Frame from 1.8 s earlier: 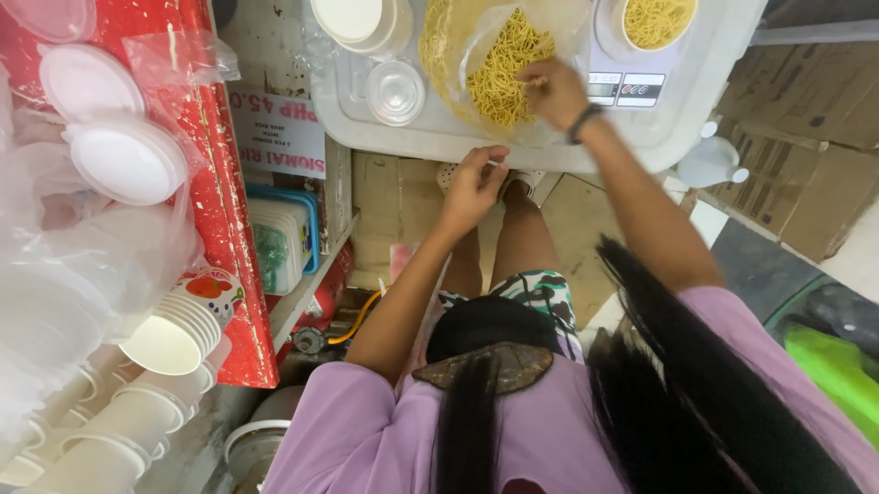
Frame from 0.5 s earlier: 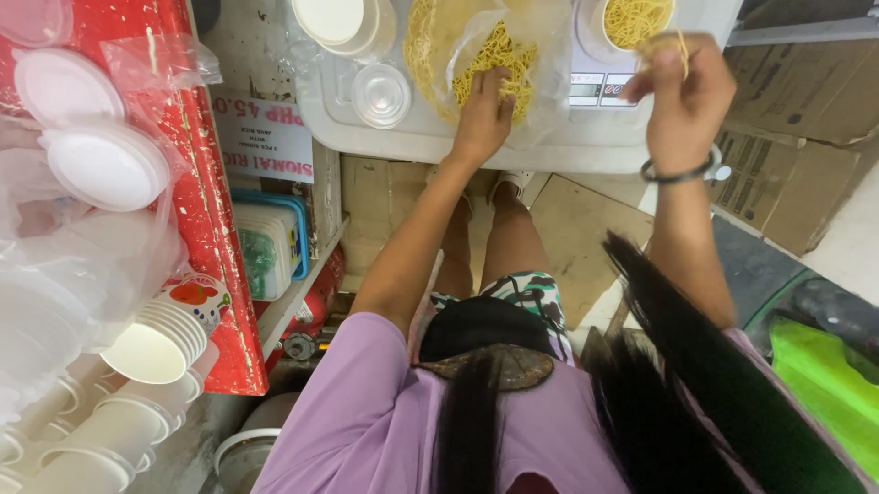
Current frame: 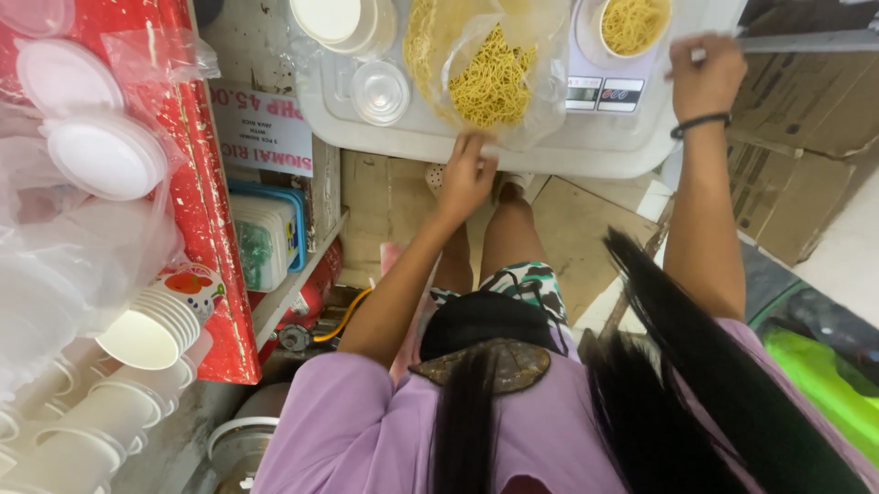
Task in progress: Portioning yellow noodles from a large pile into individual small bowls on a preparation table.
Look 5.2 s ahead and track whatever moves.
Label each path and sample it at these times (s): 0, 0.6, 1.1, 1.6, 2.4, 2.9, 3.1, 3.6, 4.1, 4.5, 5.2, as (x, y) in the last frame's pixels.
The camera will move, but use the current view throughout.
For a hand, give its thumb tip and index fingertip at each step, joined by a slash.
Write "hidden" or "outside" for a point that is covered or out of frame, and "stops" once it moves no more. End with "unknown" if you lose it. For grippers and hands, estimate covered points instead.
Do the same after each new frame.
white paper cup: (630, 25) (629, 10) (572, 139) (287, 321) (194, 417) (198, 409) (200, 404) outside outside outside outside
translucent plastic lid: hidden hidden hidden hidden hidden hidden hidden (157, 278) (217, 338) (167, 406) (135, 433)
translucent plastic lid: hidden hidden hidden hidden hidden hidden hidden (148, 272) (218, 333) (186, 379) (176, 222)
left hand: (493, 157)/(496, 138) (462, 224)/(457, 216) (520, 204)/(485, 167) (287, 326)/(299, 273) (210, 404)/(225, 359) (210, 401)/(229, 351) (211, 397)/(231, 347) (164, 469)/(170, 393) outside/(194, 425) outside/(207, 409) outside/(190, 423)
right hand: (678, 41)/(674, 53) (642, 34)/(639, 24) (621, 120)/(582, 83) (284, 280)/(296, 274) (135, 67)/(147, 59) (98, 77)/(108, 81) (62, 71)/(61, 60) (55, 247)/(65, 229) (173, 322)/(172, 318) (201, 415)/(159, 347) (158, 230)/(147, 189)

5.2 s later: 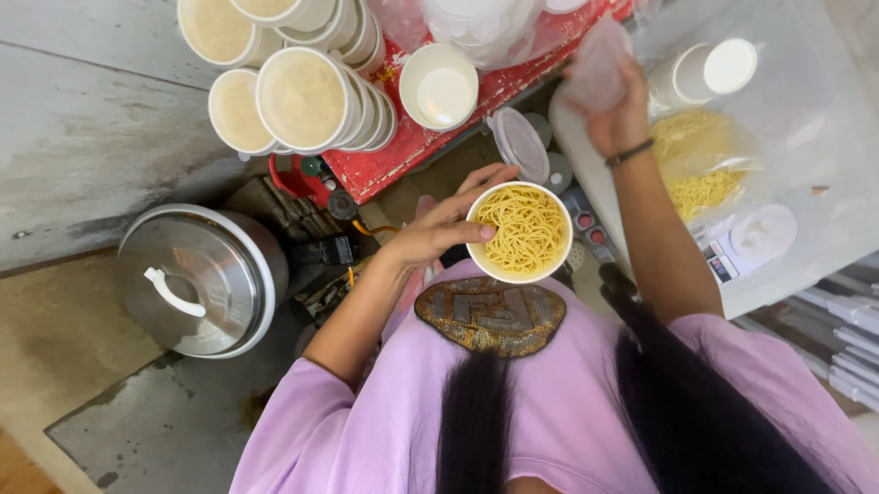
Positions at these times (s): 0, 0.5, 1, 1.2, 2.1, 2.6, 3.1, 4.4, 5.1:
white paper cup: (519, 232) (513, 227) (544, 229) (536, 187) (517, 198) (503, 204) (505, 220) (257, 153) (173, 3)
translucent plastic lid: (519, 144) (511, 144) (608, 166) (575, 178) (517, 205) (505, 210) (508, 224) (264, 145) outside
left hand: (492, 234)/(515, 177) (485, 225)/(510, 173) (519, 232)/(541, 186) (515, 184)/(519, 146) (495, 180)/(486, 133) (481, 184)/(491, 151) (495, 196)/(517, 185) (214, 172)/(214, 129) (117, 50)/(75, 50)
right hand: (612, 59)/(602, 31) (576, 93)/(553, 95) (615, 131)/(608, 128) (600, 136)/(597, 132) (531, 191)/(543, 130) (532, 169)/(529, 147) (516, 191)/(528, 141) (540, 146)/(547, 87) outside/(649, 10)

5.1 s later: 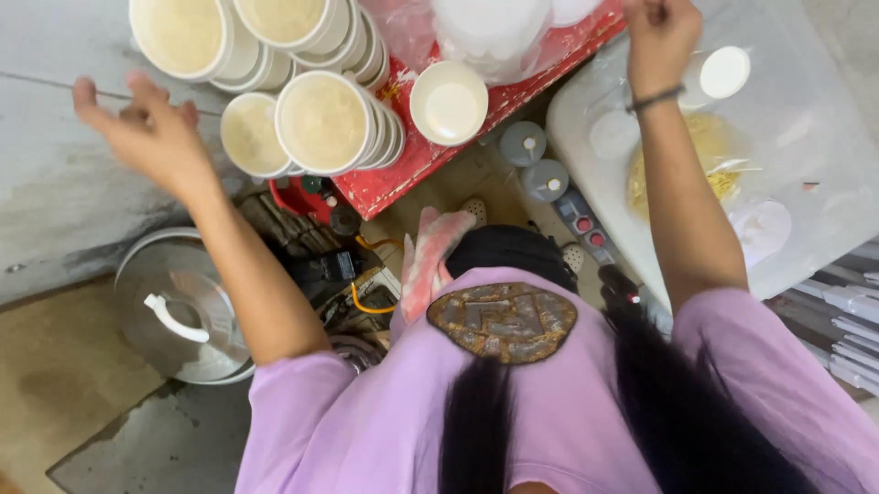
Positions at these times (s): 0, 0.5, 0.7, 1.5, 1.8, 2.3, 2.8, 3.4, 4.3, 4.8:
white paper cup: hidden hidden hidden hidden hidden (755, 58) (700, 215) (710, 151) (639, 217) (677, 199)
handful of yellow noodles: hidden hidden hidden hidden hidden hidden hidden (713, 193) (776, 206) outside
left hand: (130, 81)/(86, 82) (185, 217)/(148, 217) (179, 219)/(140, 219) (615, 198)/(608, 146) unknown
right hand: (634, 2)/(650, 26) outside outside (581, 278)/(612, 245) (608, 325)/(612, 319) (677, 260)/(672, 249) (690, 193)/(688, 178) (696, 211)/(718, 192) (789, 225)/(794, 220) outside

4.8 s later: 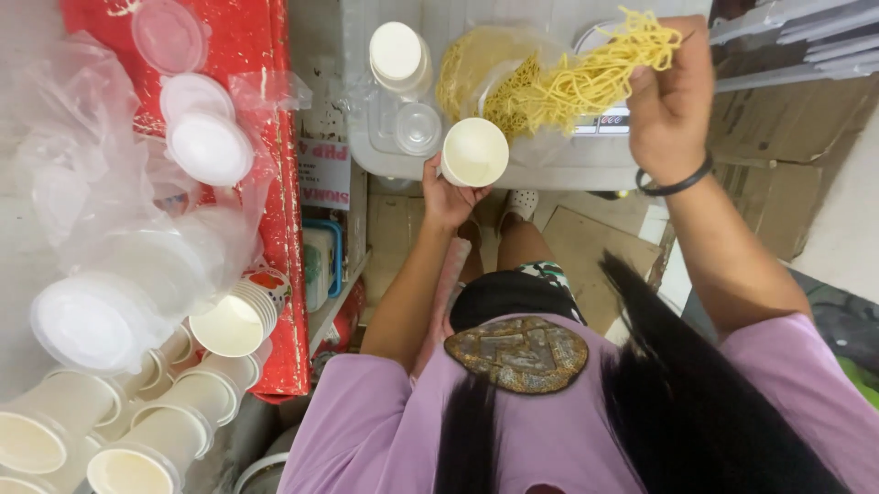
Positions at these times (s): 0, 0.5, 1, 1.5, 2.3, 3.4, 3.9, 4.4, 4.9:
white paper cup: (475, 152) (500, 127) (513, 140) (545, 142) (646, 64) (617, 60) stops
handful of yellow noodles: (604, 69) (688, 156) (514, 158) (543, 146) (646, 66) (617, 61) stops
left hand: (441, 156)/(468, 145) (459, 124)/(493, 112) (466, 124)/(513, 116) (492, 126)/(540, 120) (477, 200)/(479, 206) (437, 241)/(434, 244) (441, 243)/(438, 244) (432, 260)/(429, 261) (442, 241)/(440, 241)
right hand: (640, 63)/(644, 46) (717, 69)/(721, 43) (551, 154)/(537, 132) (582, 107)/(584, 90) (665, 84)/(661, 78) (629, 68)/(630, 63) (610, 72)/(611, 64) (499, 109)/(498, 109) (558, 95)/(558, 100)

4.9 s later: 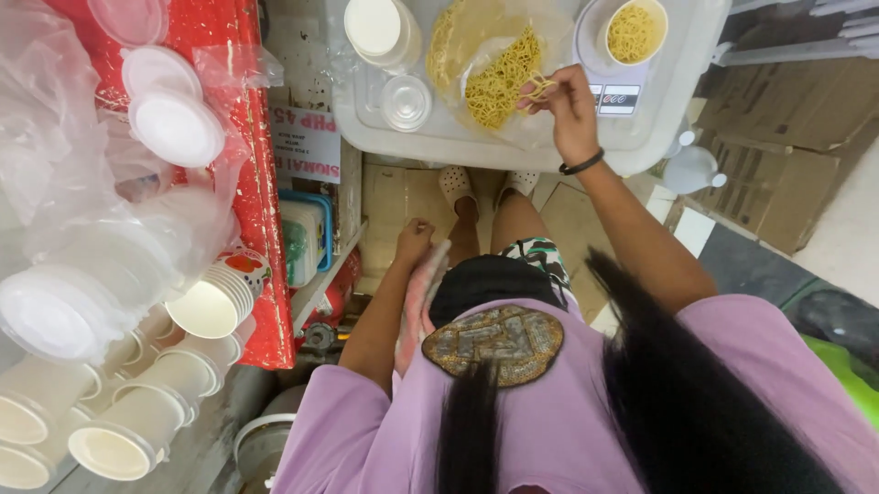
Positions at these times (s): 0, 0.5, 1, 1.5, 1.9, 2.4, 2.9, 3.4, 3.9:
pinch of yellow noodles: (537, 91) (691, 31) hidden hidden hidden hidden hidden hidden hidden
pinch of yellow noodles: hidden hidden hidden hidden hidden (519, 94) (634, 77) hidden hidden
left hand: (431, 226)/(430, 224) (421, 223)/(421, 223) (417, 224)/(418, 223) (420, 227)/(421, 227) (411, 246)/(411, 245) (420, 237)/(421, 236) (419, 233)/(419, 233) (418, 238)/(419, 238) (421, 254)/(421, 253)
right hand: (551, 83)/(549, 88) (715, 18)/(715, 25) (661, 34)/(660, 20) (615, 35)/(618, 54) (508, 97)/(503, 74) (516, 91)/(519, 92) (635, 73)/(627, 78) (652, 50)/(647, 34) (504, 97)/(509, 86)

